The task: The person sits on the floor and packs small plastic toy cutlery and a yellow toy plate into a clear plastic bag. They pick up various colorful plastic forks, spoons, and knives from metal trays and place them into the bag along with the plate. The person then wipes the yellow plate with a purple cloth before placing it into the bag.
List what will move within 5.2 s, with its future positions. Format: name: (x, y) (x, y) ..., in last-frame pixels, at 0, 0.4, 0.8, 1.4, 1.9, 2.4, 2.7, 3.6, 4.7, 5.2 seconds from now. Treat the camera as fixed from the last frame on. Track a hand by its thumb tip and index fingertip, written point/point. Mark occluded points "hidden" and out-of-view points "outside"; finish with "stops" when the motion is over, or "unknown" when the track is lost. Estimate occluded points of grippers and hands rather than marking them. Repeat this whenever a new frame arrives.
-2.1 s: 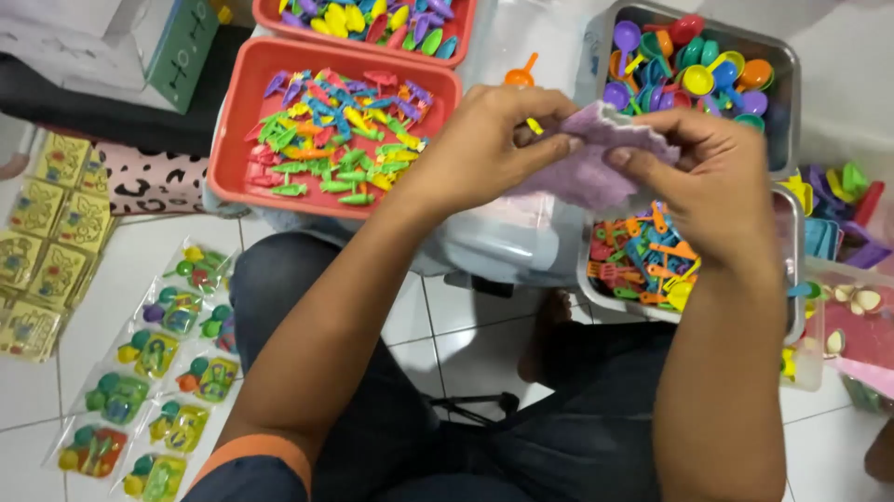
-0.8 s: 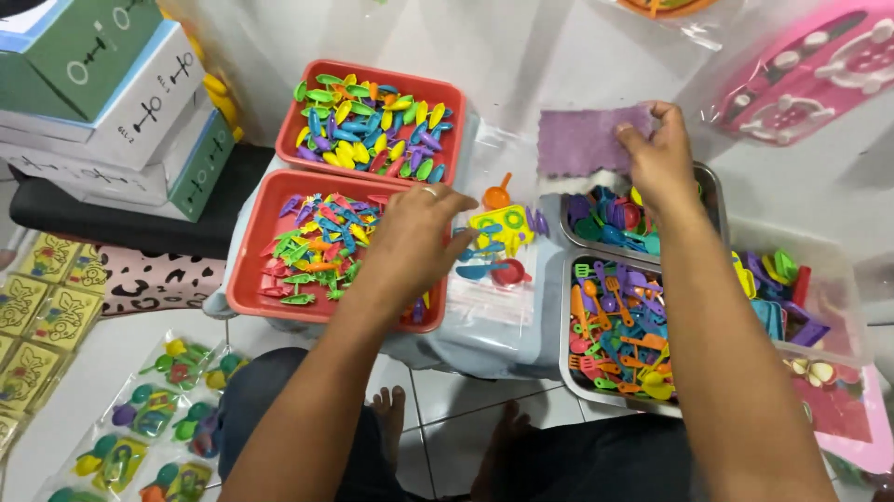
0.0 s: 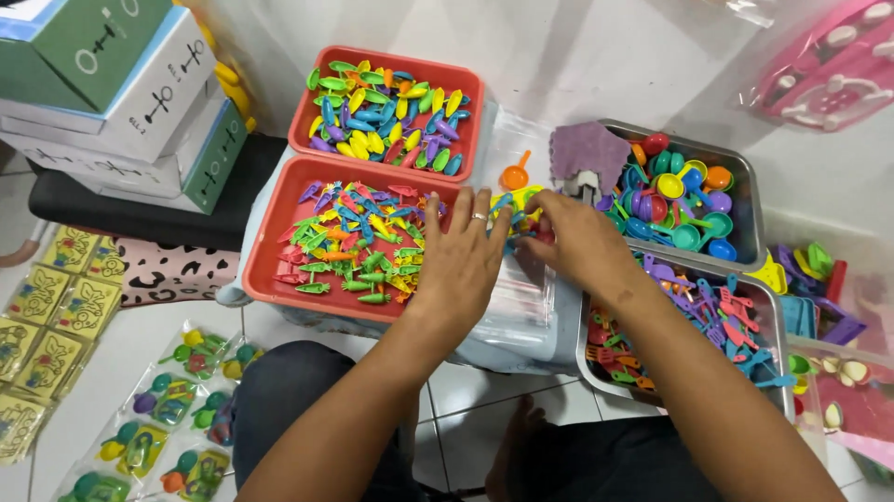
clear plastic bag: (518, 290) (518, 290) (519, 265) (525, 269) (540, 256) (539, 239) (419, 206) (517, 194) (556, 249) (512, 184)
left hand: (479, 266)/(503, 211) (497, 234)/(506, 192) (462, 262)/(515, 221) (505, 264)/(507, 254) (500, 255)/(498, 249) (502, 205)/(510, 195) (356, 150)/(375, 142) (491, 190)/(500, 161) (567, 273)/(572, 235) (471, 191)/(480, 184)
right hand: (533, 245)/(529, 223) (520, 302)/(520, 286) (543, 265)/(535, 266) (539, 276)/(529, 269) (532, 245)/(521, 216) (533, 236)/(534, 224) (533, 231)/(521, 230) (553, 322)/(539, 289) (593, 294)/(638, 210) (550, 236)/(557, 151)

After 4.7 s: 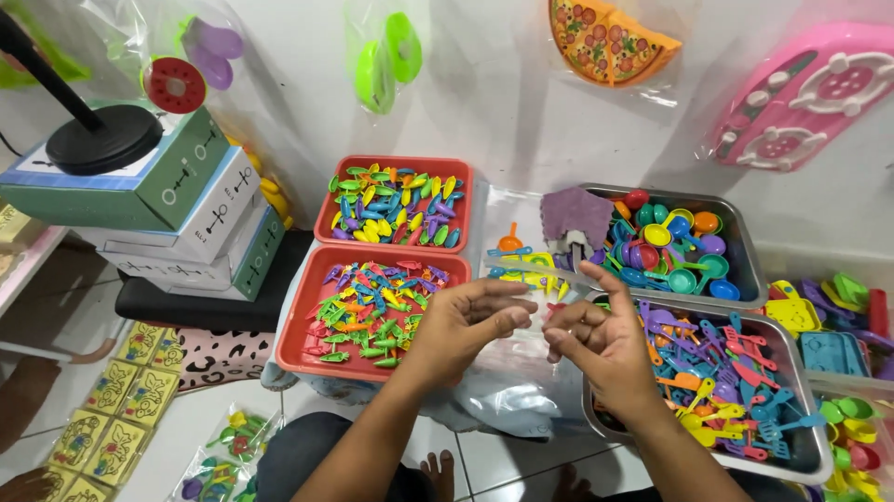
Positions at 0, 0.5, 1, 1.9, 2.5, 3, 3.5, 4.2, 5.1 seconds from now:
clear plastic bag: (534, 307) (480, 260) (451, 271) (510, 328) (453, 308) (452, 311) (509, 388) (527, 366) (534, 391)
yellow toy plate with green rings: (531, 271) (531, 271) (516, 265) (530, 298) (462, 253) (470, 256) (557, 339) (631, 299) (577, 317)
left hand: (520, 321)/(526, 290) (442, 265)/(452, 259) (426, 263)/(437, 255) (478, 281)/(499, 278) (434, 256)/(434, 247) (439, 261)/(441, 253) (524, 343)/(532, 322) (542, 340)/(545, 320) (556, 367)/(558, 334)
right hand: (554, 339)/(582, 265) (534, 297)/(527, 226) (529, 290)/(510, 221) (552, 324)/(562, 286) (542, 276)/(553, 263) (529, 252)/(528, 256) (563, 336)/(565, 265) (660, 302)/(666, 259) (590, 304)/(589, 272)

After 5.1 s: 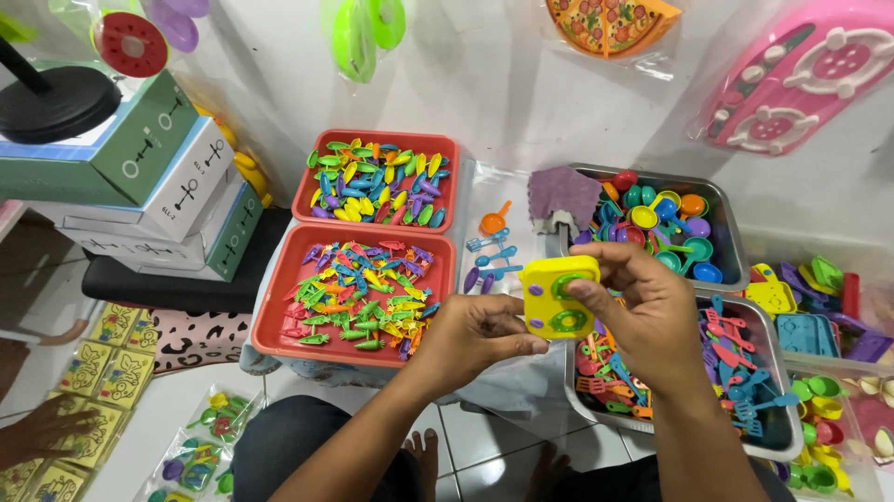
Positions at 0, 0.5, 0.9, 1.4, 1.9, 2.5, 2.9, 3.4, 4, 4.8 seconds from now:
clear plastic bag: (514, 374) (521, 372) (519, 373) (522, 375) (519, 384) (512, 371) (517, 361) (517, 347) (554, 282) (587, 254)
yellow toy plate with green rings: (560, 297) (559, 313) (558, 316) (558, 316) (547, 319) (539, 312) (523, 307) (510, 337) (534, 318) (543, 317)
left hand: (537, 349)/(540, 315) (535, 342)/(537, 324) (537, 341)/(541, 331) (539, 349)/(541, 343) (535, 340)/(533, 344) (516, 313)/(535, 303) (502, 303)/(517, 284) (502, 307)/(515, 305) (523, 346)/(530, 327) (529, 353)/(536, 316)
right hand: (574, 285)/(574, 251) (562, 297)/(559, 261) (564, 297)/(556, 272) (566, 289)/(554, 275) (550, 306)/(539, 285) (523, 323)/(517, 291) (559, 304)/(553, 289) (558, 320)/(560, 310) (584, 299)/(589, 291) (571, 303)/(567, 295)

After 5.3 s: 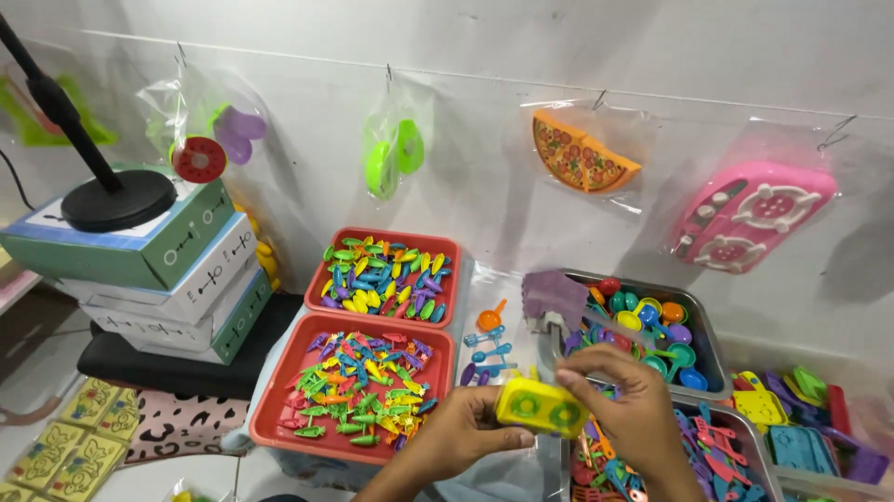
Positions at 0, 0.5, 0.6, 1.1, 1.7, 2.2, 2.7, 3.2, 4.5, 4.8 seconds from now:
clear plastic bag: (587, 342) (590, 345) (590, 344) (599, 356) (573, 333) (576, 316) (574, 322) (540, 333) (517, 327) (522, 336)
yellow toy plate with green rings: (542, 407) (543, 417) (542, 424) (549, 427) (546, 421) (535, 412) (537, 414) (521, 409) (510, 406) (501, 409)
left hand: (526, 444)/(533, 424) (524, 448)/(532, 429) (525, 449)/(531, 429) (523, 449)/(540, 425) (522, 440)/(533, 418) (522, 433)/(518, 429) (525, 438)/(532, 424) (516, 404)/(526, 387) (514, 392)/(514, 360) (503, 386)/(506, 384)
right hand: (565, 382)/(560, 373) (564, 389)/(559, 382) (568, 399)/(560, 390) (572, 394)/(567, 391) (550, 398)/(546, 396) (552, 400)/(552, 390) (545, 394)/(542, 372) (541, 408)/(539, 399) (532, 394)/(530, 383) (529, 405)/(527, 394)

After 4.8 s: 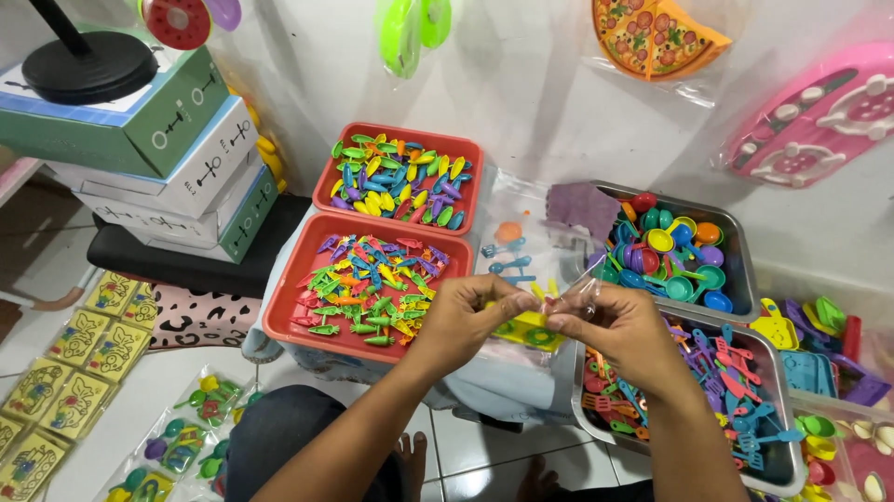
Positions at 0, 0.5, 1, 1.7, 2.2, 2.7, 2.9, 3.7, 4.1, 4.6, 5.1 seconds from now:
clear plastic bag: (552, 251) (545, 280) (531, 272) (538, 269) (539, 258) (496, 262) (501, 266) (489, 274) (476, 267) (494, 270) (518, 284)
yellow toy plate with green rings: (525, 328) (530, 319) (523, 326) (525, 318) (532, 315) (500, 379) (489, 396) stops
bunch of blue toy cutlery: (508, 262) (508, 262) (508, 262) (508, 262) (508, 262) (508, 262) (508, 262) (497, 257) (501, 260) (517, 246) (566, 282)
left hand: (526, 304)/(530, 302) (535, 305)/(540, 296) (521, 294)/(526, 297) (520, 291)/(527, 284) (518, 290)/(530, 279) (502, 275)/(519, 259) (501, 278)/(518, 271) (478, 263)/(492, 255) (470, 255)/(484, 249) (466, 250)/(479, 246) (498, 261)/(512, 266)
right hand: (553, 324)/(551, 313) (561, 318)/(559, 307) (551, 335)/(549, 311) (556, 308)/(553, 295) (551, 314)/(545, 287) (521, 384)/(511, 356) (519, 395)/(506, 361) (524, 266)/(521, 255) (518, 264)/(527, 258) (547, 258)/(548, 231) (599, 272)/(633, 235)

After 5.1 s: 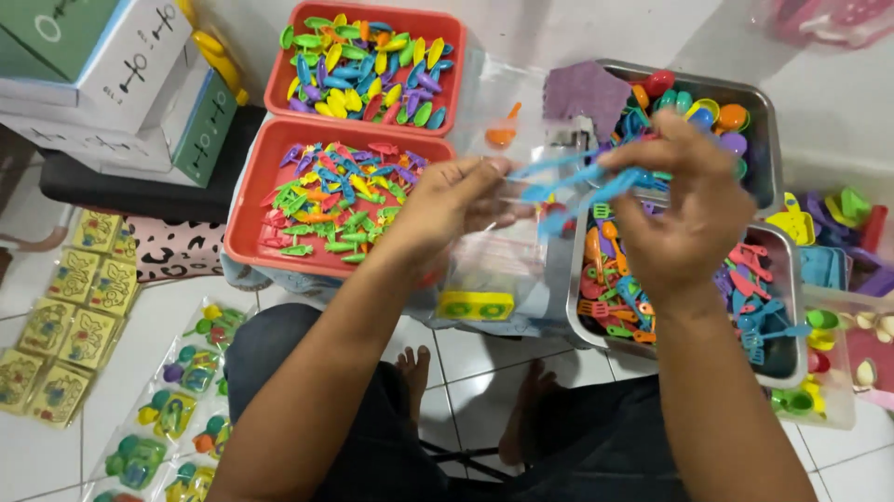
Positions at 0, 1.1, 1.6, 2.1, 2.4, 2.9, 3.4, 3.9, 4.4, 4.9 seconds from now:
clear plastic bag: (520, 195) (528, 207) (539, 256) (551, 268) (570, 262) (571, 229) (569, 216) (564, 213) (623, 174) (637, 168)
bunch of blue toy cutlery: (580, 184) (550, 196) (687, 168) (637, 197) (614, 222) (577, 247) (587, 242) (613, 223) (591, 227) (613, 221)
left hand: (495, 169)/(512, 174) (511, 193)/(529, 173) (551, 250)/(567, 218) (563, 271)/(576, 236) (564, 270)/(575, 259) (559, 265)/(572, 250) (554, 250)/(563, 250) (564, 289)/(579, 201) (560, 265)/(564, 265) (560, 269)/(571, 253)
right hand: (617, 174)/(666, 121) (584, 189)/(590, 165) (719, 175)/(760, 148) (652, 207)/(704, 141) (630, 227)/(654, 193) (590, 245)/(598, 216) (577, 249)/(580, 213) (606, 223)/(614, 204) (605, 216)/(608, 170) (624, 204)/(623, 181)

